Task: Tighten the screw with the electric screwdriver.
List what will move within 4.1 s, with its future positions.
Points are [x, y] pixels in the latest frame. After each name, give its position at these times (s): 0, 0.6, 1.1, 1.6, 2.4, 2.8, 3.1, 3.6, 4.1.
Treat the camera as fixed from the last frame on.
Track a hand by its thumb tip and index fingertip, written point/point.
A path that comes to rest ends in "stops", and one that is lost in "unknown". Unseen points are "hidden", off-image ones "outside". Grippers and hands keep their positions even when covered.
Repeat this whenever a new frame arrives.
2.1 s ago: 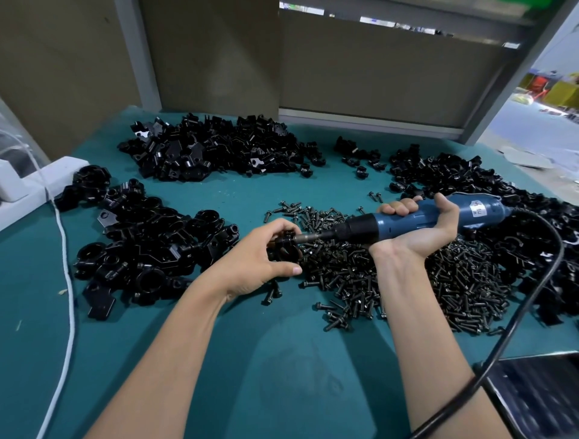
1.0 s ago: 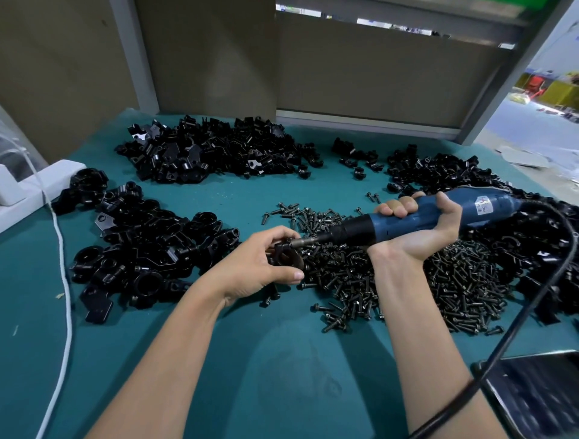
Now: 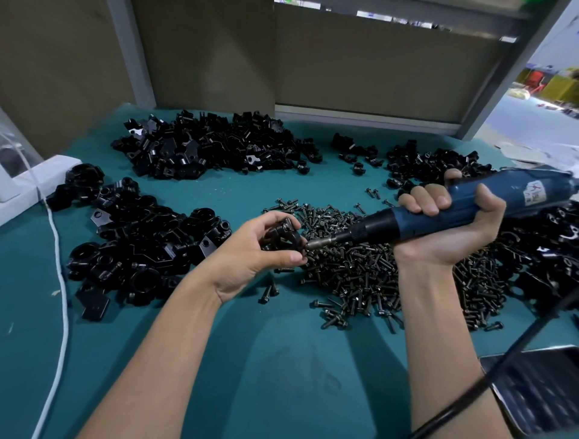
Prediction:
blue electric screwdriver: [452, 207] [445, 210] [447, 209] [449, 208] [448, 213] [441, 220] [438, 220] [441, 218] [435, 221]
assembled black plastic clamp: [281, 237] [280, 239] [284, 242] [286, 239] [291, 251] [289, 245] [293, 250] [298, 253] [292, 252]
left hand: [301, 264]/[302, 229] [299, 267]/[302, 231] [305, 267]/[306, 235] [308, 263]/[309, 229] [312, 260]/[319, 243] [328, 249]/[323, 227] [323, 250]/[298, 250] [317, 261]/[281, 272] [309, 251]/[285, 264]

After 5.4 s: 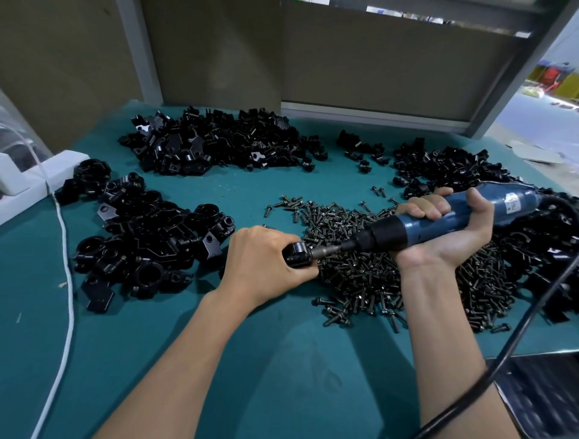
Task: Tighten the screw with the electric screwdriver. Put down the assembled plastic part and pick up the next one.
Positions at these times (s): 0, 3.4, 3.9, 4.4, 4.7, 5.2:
blue electric screwdriver: [438, 218] hidden [372, 359] [382, 362] stops
black plastic clamp bracket: hidden [262, 153] [278, 202] [287, 225] [296, 226] [301, 226]
left hand: [314, 258]/[296, 265] [254, 156]/[258, 151] [285, 185]/[279, 184] [302, 227]/[298, 217] [307, 226]/[305, 213] [306, 222]/[306, 211]

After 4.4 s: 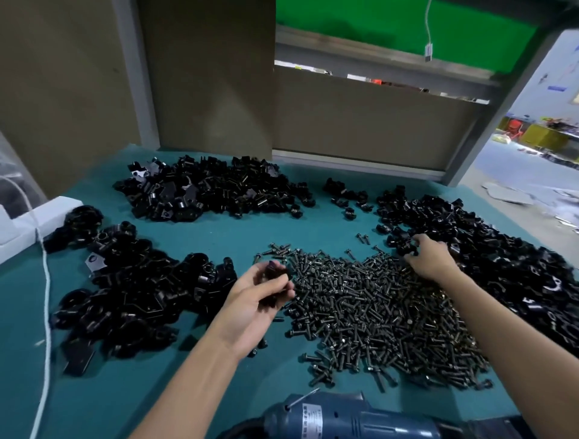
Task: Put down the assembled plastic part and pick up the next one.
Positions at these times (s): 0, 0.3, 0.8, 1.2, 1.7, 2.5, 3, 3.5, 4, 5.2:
black plastic clamp bracket: [274, 279] [282, 280] [287, 280] [289, 281] [295, 275] [288, 284] [244, 252] [221, 245] [222, 244] [243, 246]
black plastic clamp cap: hidden hidden hidden [387, 235] [304, 255] [300, 273] [254, 243] [232, 237] [230, 237] [251, 242]
left hand: [288, 281]/[284, 270] [293, 281]/[291, 267] [292, 277]/[292, 264] [293, 279]/[293, 267] [293, 274]/[294, 259] [290, 275]/[297, 264] [247, 246]/[244, 243] [222, 236]/[220, 236] [223, 237]/[220, 236] [240, 241]/[241, 239]
right hand: [404, 256]/[414, 238] [399, 253]/[408, 242] [417, 243]/[410, 233] [389, 242]/[387, 231] [305, 251]/[300, 239] [301, 264]/[292, 254] [279, 315]/[262, 303] [301, 290]/[282, 262] [258, 293]/[251, 284] [268, 229]/[270, 229]

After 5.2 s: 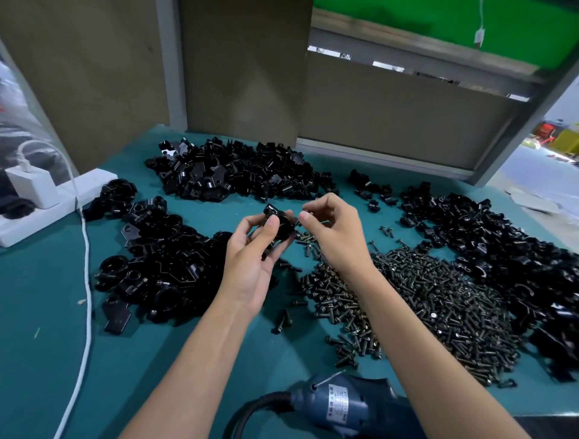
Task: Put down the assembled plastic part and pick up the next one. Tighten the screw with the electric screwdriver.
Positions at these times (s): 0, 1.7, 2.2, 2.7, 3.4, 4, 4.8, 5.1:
blue electric screwdriver: [385, 414] [392, 417] [438, 330] [477, 255] [453, 255] [449, 257] [441, 253] [441, 254]
black plastic clamp bracket: [276, 226] [300, 248] [304, 258] [310, 270] [310, 280] [309, 281] [305, 278] [304, 278]
black plastic clamp cap: [284, 223] [309, 245] [314, 254] [321, 268] [321, 280] [318, 281] [314, 278] [314, 279]
left hand: [274, 220]/[274, 220] [318, 254]/[308, 230] [328, 273]/[322, 245] [334, 290]/[329, 262] [330, 301]/[331, 270] [328, 303]/[329, 273] [319, 300]/[322, 273] [319, 300]/[322, 275]
right hand: [300, 212]/[303, 212] [366, 415]/[363, 367] unknown

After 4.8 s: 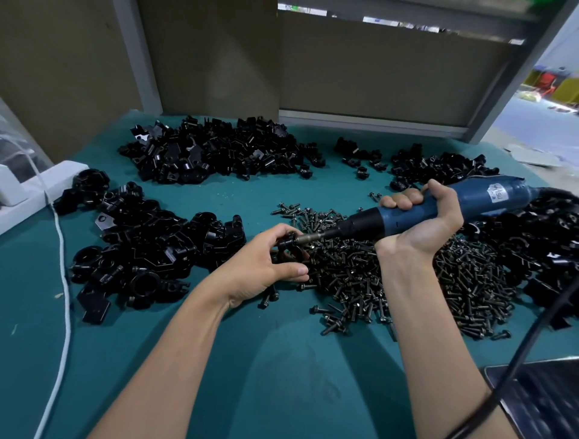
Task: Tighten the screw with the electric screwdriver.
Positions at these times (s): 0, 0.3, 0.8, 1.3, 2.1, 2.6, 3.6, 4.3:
blue electric screwdriver: [423, 209] [423, 210] [420, 209] [426, 206] [445, 207] [447, 209] [445, 211] [446, 214]
left hand: [304, 271]/[305, 244] [304, 271]/[305, 246] [303, 270]/[303, 246] [310, 272]/[310, 244] [305, 265]/[305, 233] [306, 268]/[308, 234] [315, 271]/[310, 235] [311, 267]/[311, 230]
right hand: [425, 181]/[425, 197] [424, 181]/[425, 198] [420, 180]/[422, 197] [426, 180]/[426, 186] [452, 185]/[445, 181] [452, 187]/[446, 187] [449, 192]/[444, 190] [449, 195]/[444, 195]

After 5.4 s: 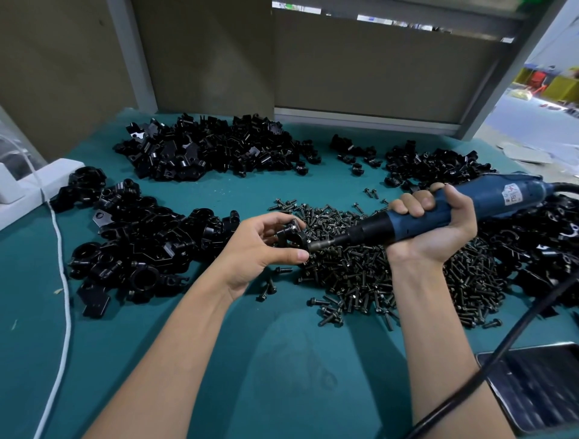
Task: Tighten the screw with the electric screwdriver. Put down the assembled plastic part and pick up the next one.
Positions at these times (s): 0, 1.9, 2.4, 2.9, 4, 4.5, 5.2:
blue electric screwdriver: [434, 211] [325, 335] stops
black plastic clamp bracket: hidden hidden [191, 148] [196, 133] [311, 206] [299, 199] [297, 214]
black plastic clamp cap: hidden hidden hidden hidden [345, 156] [322, 162] [307, 205]
left hand: [309, 263]/[309, 229] [200, 176]/[193, 156] [185, 157]/[189, 147] [195, 137]/[198, 124] [322, 223]/[321, 205] [292, 197]/[301, 189] [297, 204]/[302, 196]

